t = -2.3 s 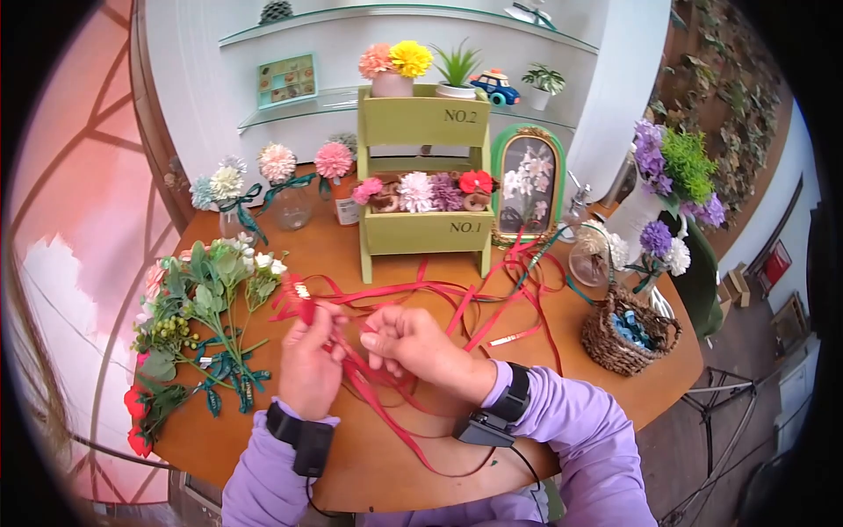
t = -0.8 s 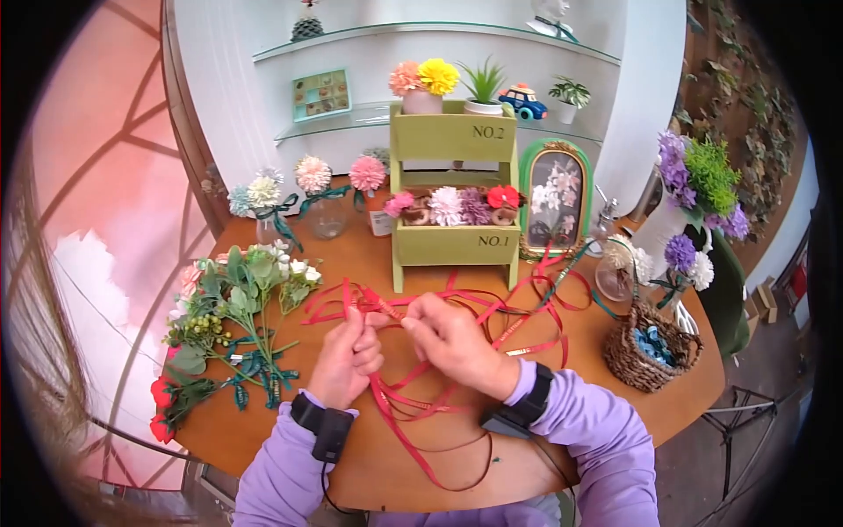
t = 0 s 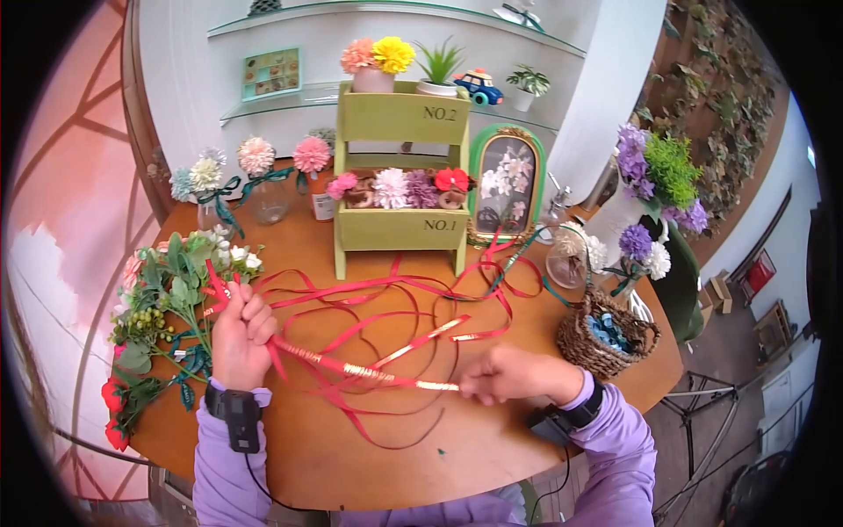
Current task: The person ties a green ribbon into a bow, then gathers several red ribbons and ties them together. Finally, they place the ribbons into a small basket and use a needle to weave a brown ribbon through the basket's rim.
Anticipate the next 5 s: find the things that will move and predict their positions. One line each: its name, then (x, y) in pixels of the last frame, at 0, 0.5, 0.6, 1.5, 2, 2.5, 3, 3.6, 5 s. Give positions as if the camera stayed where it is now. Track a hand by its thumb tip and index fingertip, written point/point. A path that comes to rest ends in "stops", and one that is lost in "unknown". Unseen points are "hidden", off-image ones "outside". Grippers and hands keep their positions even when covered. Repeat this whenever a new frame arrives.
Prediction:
bunch of red ribbons: (292, 350) (301, 370) (300, 370) (311, 377) (315, 377) (284, 349) (270, 350) (320, 390) (333, 387)
left hand: (231, 282)/(244, 296) (268, 289)/(276, 308) (261, 287)/(270, 305) (280, 294)/(294, 311) (293, 299)/(323, 306) (218, 278)/(239, 291) (209, 272)/(226, 287) (324, 319)/(341, 329) (335, 328)/(340, 337)
right hand: (468, 369)/(470, 375) (521, 333)/(509, 325) (535, 315)/(522, 302) (477, 319)/(482, 315) (323, 334)/(324, 320) (491, 346)/(493, 345) (515, 358)/(519, 349) (436, 308)/(437, 307) (376, 357)/(346, 302)

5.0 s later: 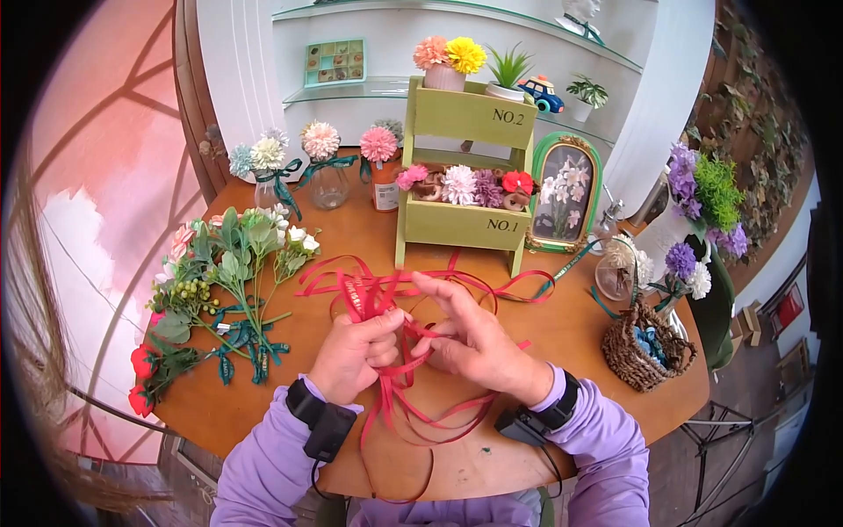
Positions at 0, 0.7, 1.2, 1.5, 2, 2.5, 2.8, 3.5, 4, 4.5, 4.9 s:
bunch of red ribbons: (391, 373) (406, 373) (412, 341) (425, 396) (428, 394) (431, 392) (423, 392) (407, 387) (409, 392) (409, 388) (409, 371)
single red ribbon: (527, 279) (527, 279) (527, 279) (527, 279) (572, 298) (646, 280) (511, 288) hidden hidden hidden hidden
left hand: (401, 314)/(405, 323) (383, 300)/(398, 309) (329, 273)/(340, 286) (391, 310)/(395, 326) (392, 313)/(399, 330) (387, 308)/(397, 319) (395, 315)/(406, 323) (401, 316)/(411, 317) (392, 309)/(405, 326) (392, 313)/(410, 325) (384, 303)/(398, 323)
right hand: (439, 346)/(416, 290) (389, 396)/(386, 367) (550, 338)/(556, 350) (541, 324)/(539, 310) (599, 231)/(597, 237) (685, 231)/(683, 227) (513, 284)/(508, 288) (413, 343)/(420, 336) (435, 308)/(440, 307) (417, 357)/(430, 350) (426, 346)/(438, 309)

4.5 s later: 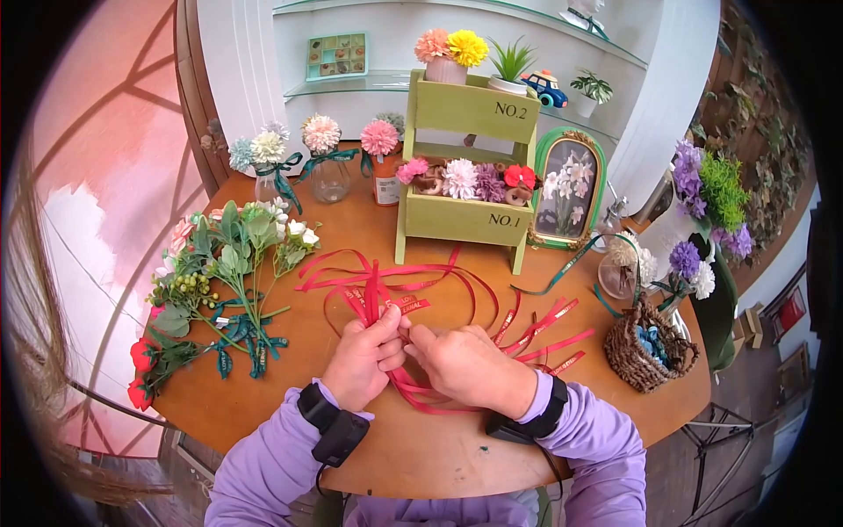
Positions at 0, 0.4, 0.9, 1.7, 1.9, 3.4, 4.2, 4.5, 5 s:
bunch of red ribbons: (406, 385) (406, 367) (400, 348) (468, 343) (468, 376) (458, 406) (478, 406) (485, 407) (470, 408)
left hand: (390, 309)/(407, 320) (382, 297)/(395, 318) (370, 285)/(396, 312) (355, 253)/(369, 272) (371, 291)/(388, 307) (458, 345)/(460, 365) (468, 353)/(484, 367) (473, 362)/(486, 364) (466, 354)/(484, 359)
right hand: (414, 353)/(428, 346) (424, 342)/(436, 305) (409, 365)/(435, 274) (553, 362)/(552, 371) (548, 379)/(546, 360) (455, 353)/(453, 339) (481, 331)/(477, 334) (486, 326)/(483, 326) (487, 337)/(488, 340)

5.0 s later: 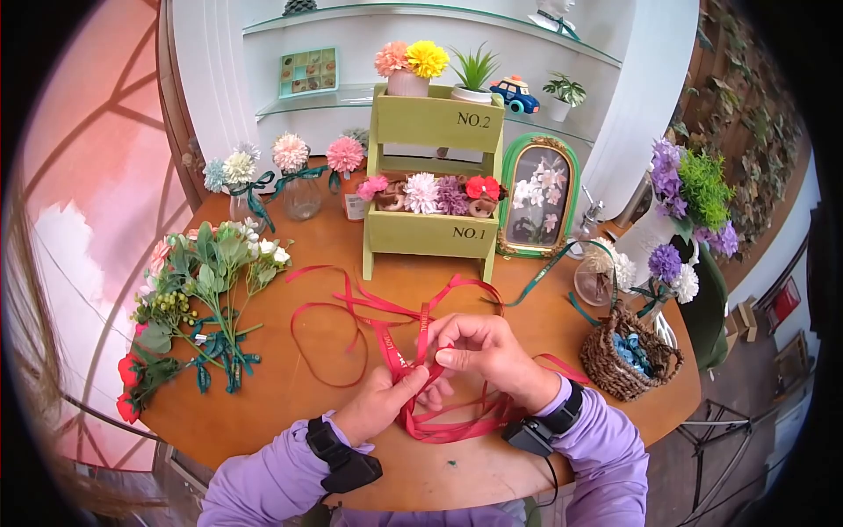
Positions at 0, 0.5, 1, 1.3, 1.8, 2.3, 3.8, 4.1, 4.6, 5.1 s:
left hand: (425, 370)/(445, 374) (402, 349)/(427, 350) (407, 357)/(406, 350) (416, 368)/(418, 365) (417, 370)/(422, 361) (400, 342)/(421, 353) (420, 363)/(444, 379) (420, 359)/(451, 373) (416, 368)/(442, 361) (436, 399)/(456, 389)
right hand: (441, 354)/(443, 357) (430, 365)/(441, 366) (422, 385)/(432, 381) (424, 365)/(431, 364) (430, 362)/(439, 356) (435, 412)/(430, 403) (448, 336)/(445, 335) (451, 334)/(446, 333) (426, 370)/(424, 367) (421, 371)/(422, 366)

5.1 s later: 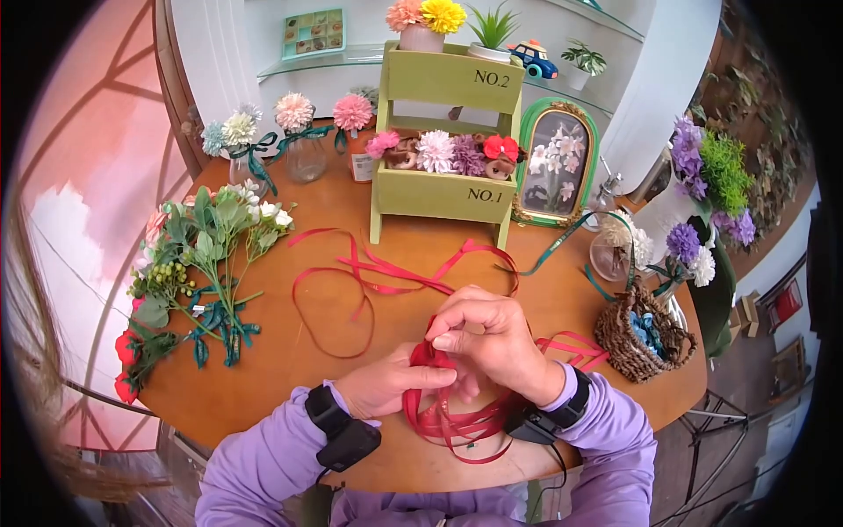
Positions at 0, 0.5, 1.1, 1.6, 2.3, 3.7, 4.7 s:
bunch of red ribbons: (437, 416) (420, 370) (419, 369) (416, 375) (399, 333) (401, 350) (400, 328)
left hand: (450, 374)/(471, 363) (399, 309)/(443, 296) (388, 300)/(440, 281) (402, 312)/(452, 289) (348, 270)/(393, 239) (352, 281)/(385, 295) (400, 307)/(425, 335)
right hand: (434, 342)/(435, 337) (435, 322)/(440, 281) (421, 335)/(416, 329) (417, 358)/(413, 321) (417, 364)/(419, 374) (393, 366)/(409, 377) (401, 355)/(415, 378)

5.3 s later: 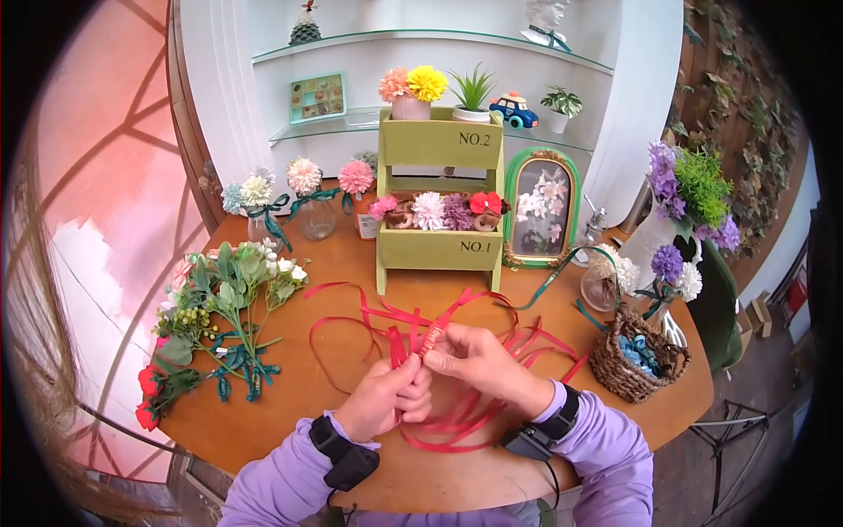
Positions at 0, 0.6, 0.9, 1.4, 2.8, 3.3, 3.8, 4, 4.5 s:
bunch of red ribbons: (428, 415) (434, 432) (433, 440) (438, 440) (436, 428) (432, 361) (448, 347) (437, 349) (442, 334)
left hand: (413, 352)/(413, 382) (407, 344)/(431, 384) (418, 355)/(428, 391) (427, 368)/(419, 404) (438, 378)/(445, 390) (421, 369)/(415, 389) (404, 370)/(399, 354) (416, 335)/(413, 284) (471, 299)/(465, 327)
right hand: (425, 357)/(424, 353) (433, 353)/(426, 354) (431, 358)/(430, 353) (433, 376)/(426, 348) (442, 376)/(448, 375) (505, 305)/(512, 306) (546, 285)/(551, 288) (527, 300)/(529, 297) (501, 311)/(509, 305)

